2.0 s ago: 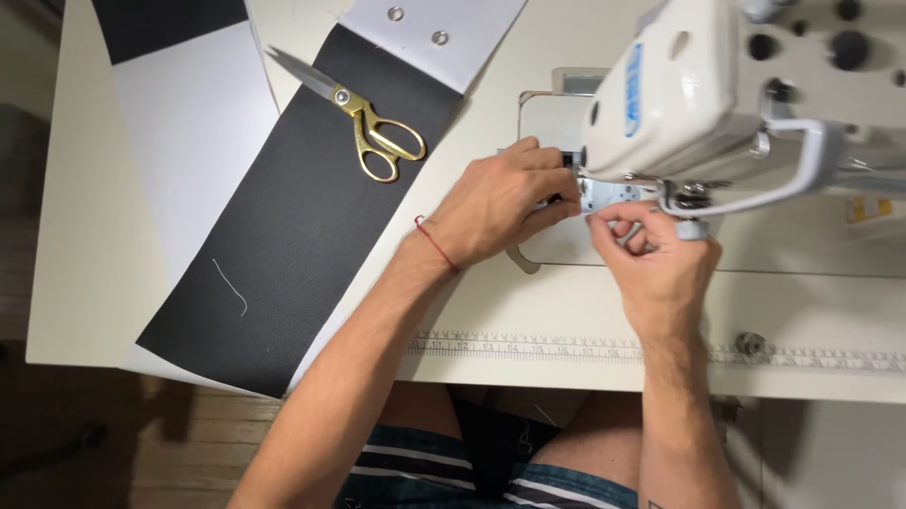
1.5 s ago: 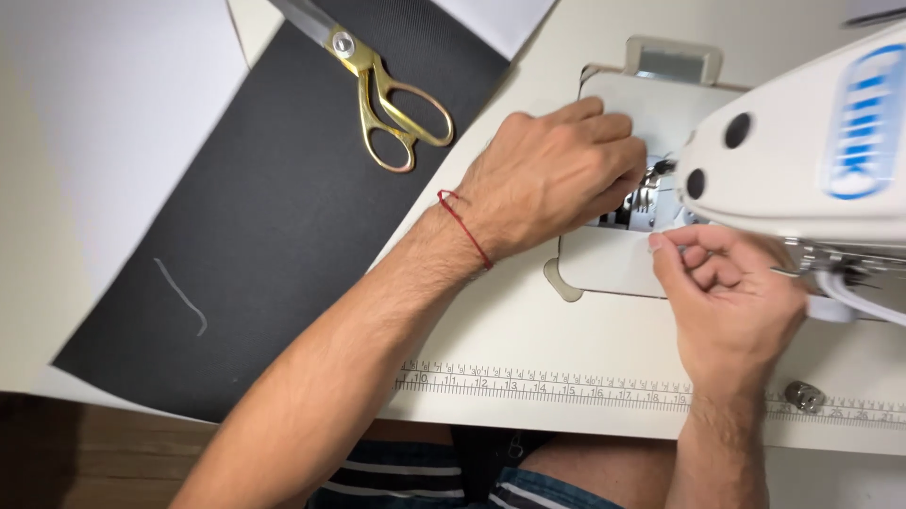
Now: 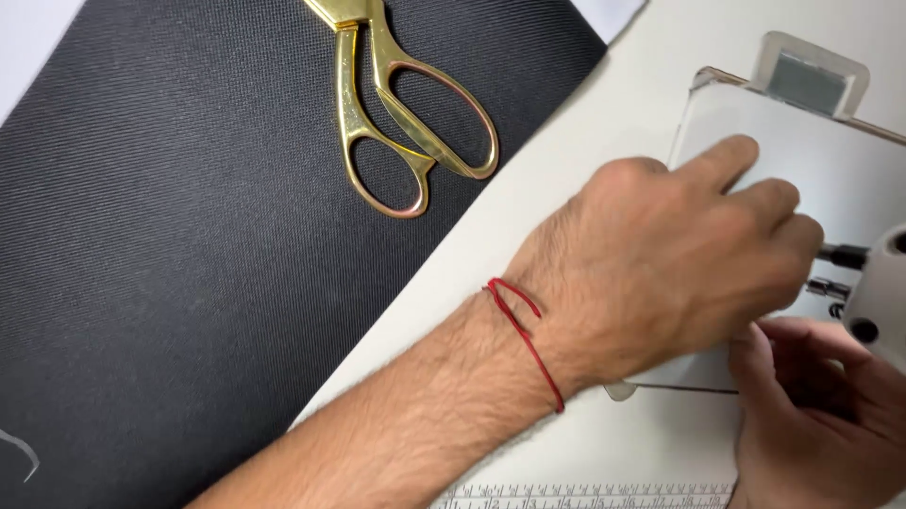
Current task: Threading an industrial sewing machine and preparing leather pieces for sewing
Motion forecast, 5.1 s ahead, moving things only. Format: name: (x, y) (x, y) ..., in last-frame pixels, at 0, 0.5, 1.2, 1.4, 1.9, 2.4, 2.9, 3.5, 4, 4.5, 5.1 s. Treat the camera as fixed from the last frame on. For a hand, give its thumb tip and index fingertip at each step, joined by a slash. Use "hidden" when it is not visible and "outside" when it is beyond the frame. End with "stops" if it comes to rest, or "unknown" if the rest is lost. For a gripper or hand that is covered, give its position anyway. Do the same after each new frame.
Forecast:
left hand: (762, 236)/(742, 267) (762, 234)/(742, 292) (771, 232)/(745, 286) (775, 234)/(747, 287) (755, 227)/(734, 281) (763, 256)/(749, 283) (724, 343)/(675, 352) (752, 201)/(721, 203) (837, 135)/(836, 133) outside/(888, 72) (872, 475)/(835, 397)
right hand: (744, 316)/(759, 323) (731, 303)/(774, 328) (734, 303)/(778, 332) (732, 303)/(780, 328) (761, 293)/(805, 352) (759, 291)/(814, 317) (735, 340)/(749, 337) (720, 365)/(725, 325) outside/(834, 504) outside unknown

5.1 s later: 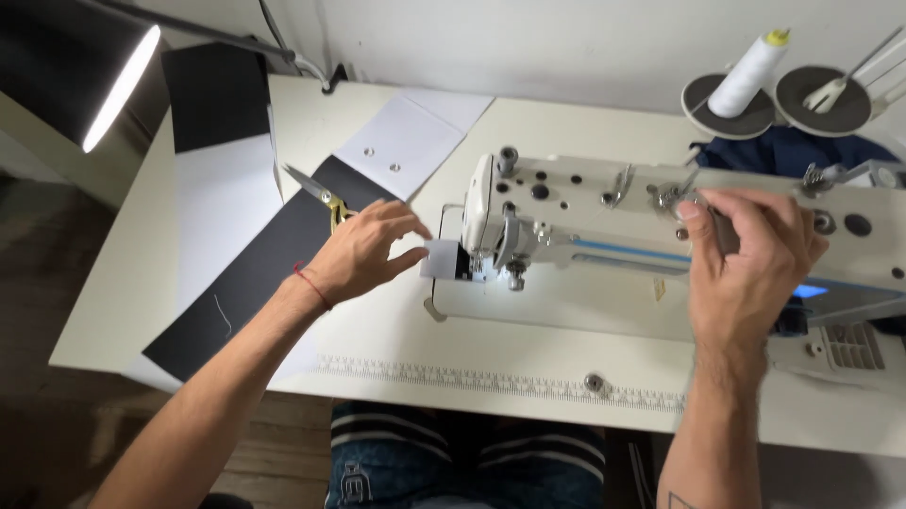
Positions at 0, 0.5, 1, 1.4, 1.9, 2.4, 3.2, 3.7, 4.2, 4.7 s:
small metal bobbin with white thread: (758, 176) (821, 133) (739, 312) (644, 352) (612, 356) (580, 360) (552, 389) (525, 389) (504, 389) (484, 386)
left hand: (428, 249)/(426, 239) (589, 398)/(602, 376) (710, 374)/(719, 316) (657, 385)/(657, 366) (634, 461)/(638, 439) (589, 397)/(580, 376) (550, 408)/(534, 388) (514, 411)/(501, 391) (490, 408)/(477, 392) (471, 403)/(461, 392)
right hand: (682, 198)/(702, 197) (838, 151)/(824, 136) (797, 329)/(719, 301) (644, 374)/(662, 329) (640, 408)/(632, 397) (573, 400)/(583, 390) (557, 392)/(569, 381) (520, 398)/(528, 382) (506, 371)/(506, 364) (471, 401)/(475, 388)

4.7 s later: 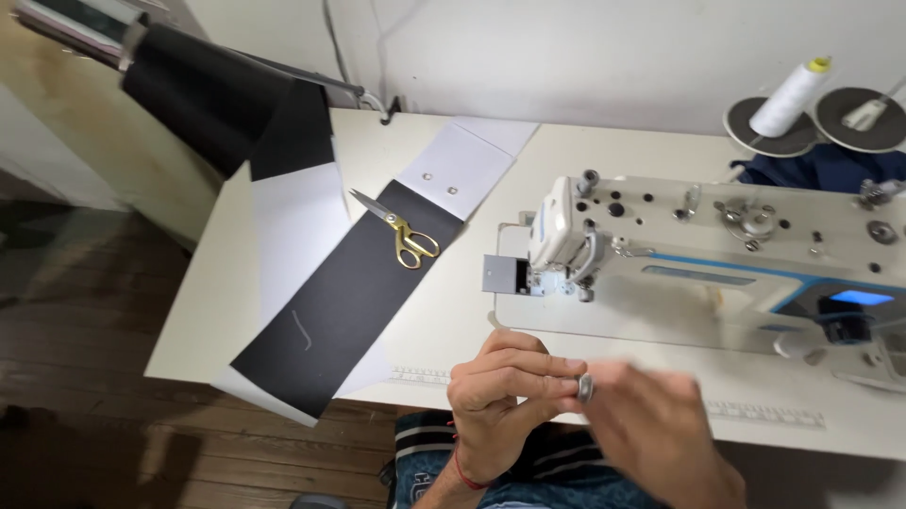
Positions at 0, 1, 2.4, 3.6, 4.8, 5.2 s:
small metal bobbin with white thread: (585, 387) (569, 400) (722, 378) (668, 381) (641, 384) hidden
shiny metal bobbin case: (692, 395) (692, 395) (692, 395) (647, 387) (636, 388) (628, 401)
left hand: (584, 401)/(574, 390) (566, 413)/(554, 400) (655, 396)/(665, 350) (648, 407)/(644, 371) (634, 398)/(634, 375) (612, 399)/(624, 398)
right hand: (575, 401)/(578, 389) (581, 388)/(581, 384) (718, 393)/(727, 396) (669, 389)/(678, 403) (647, 408)/(651, 402) (650, 418)/(651, 409)

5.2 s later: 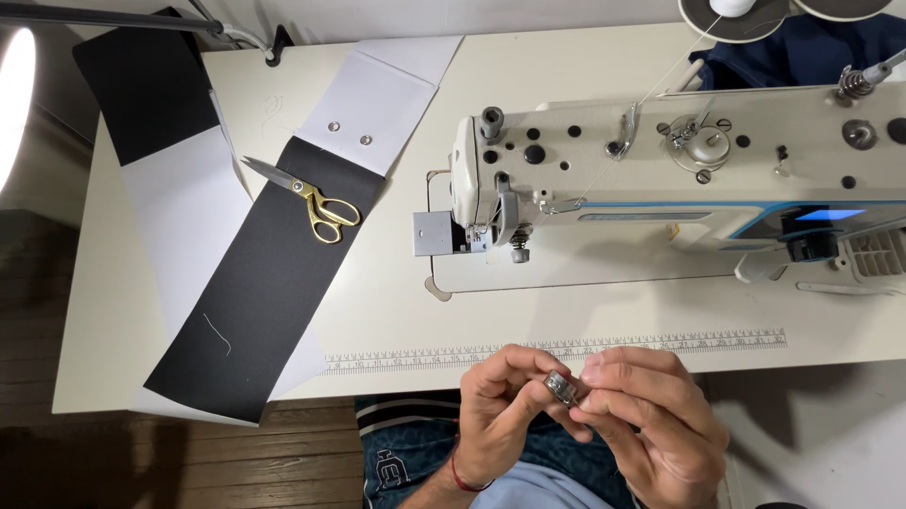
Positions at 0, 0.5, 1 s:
shiny metal bobbin case: (561, 387) (545, 376) (544, 367)
left hand: (544, 385)/(560, 375) (530, 372)/(548, 367) (532, 371)/(539, 358)
right hand: (582, 410)/(584, 396) (563, 406)/(566, 386) (591, 389)/(608, 379)

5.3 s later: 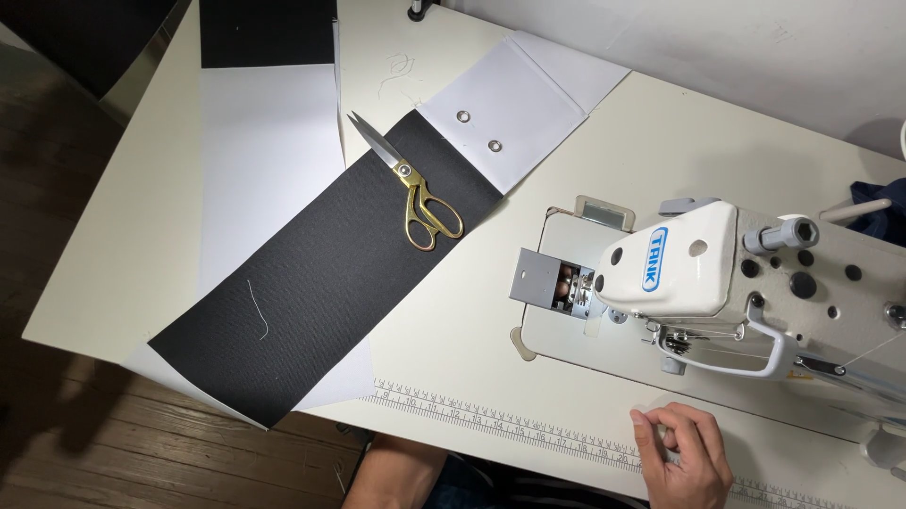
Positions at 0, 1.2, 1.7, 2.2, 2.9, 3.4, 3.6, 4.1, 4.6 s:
square metal slide plate: (535, 279) (535, 279) (535, 279) (535, 279) (567, 316) (593, 352) stops
right hand: (640, 406)/(645, 418) (640, 406)/(645, 418) (643, 402)/(649, 415) (630, 398)/(644, 386) (598, 318)/(623, 343) (618, 348)/(629, 338) (615, 344)/(626, 347) (635, 326)/(638, 318) (629, 312)/(633, 315)

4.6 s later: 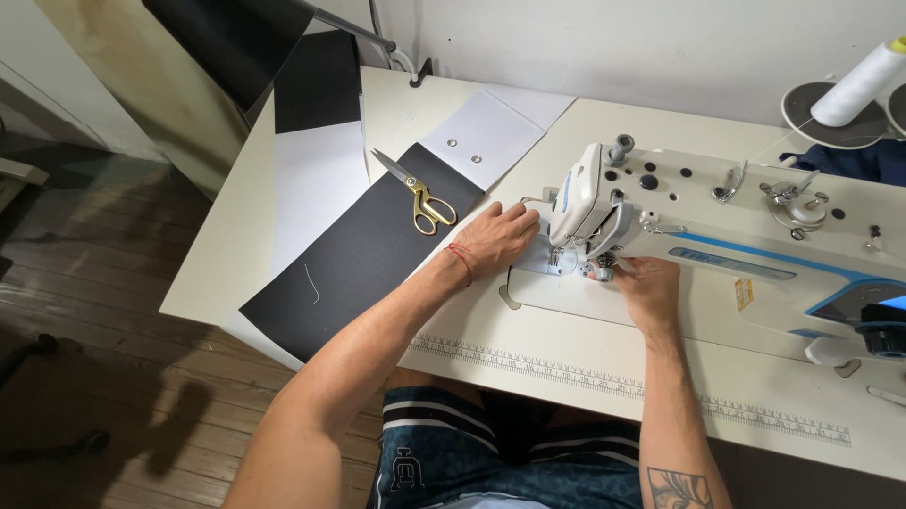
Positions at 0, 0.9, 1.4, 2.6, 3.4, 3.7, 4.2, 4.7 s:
left hand: (523, 233)/(526, 233) (547, 280)/(537, 276) (546, 287)/(537, 277) (529, 211)/(533, 209) (532, 226)/(528, 221) (513, 198)/(513, 193) (441, 175)/(417, 138) (428, 172)/(420, 141)
right hand: (593, 259)/(598, 262) (557, 275)/(573, 258) (554, 250)/(567, 257) (560, 265)/(570, 260) (560, 264)/(578, 262) (559, 272)/(574, 260) (538, 299)/(546, 281) (462, 298)/(462, 274)

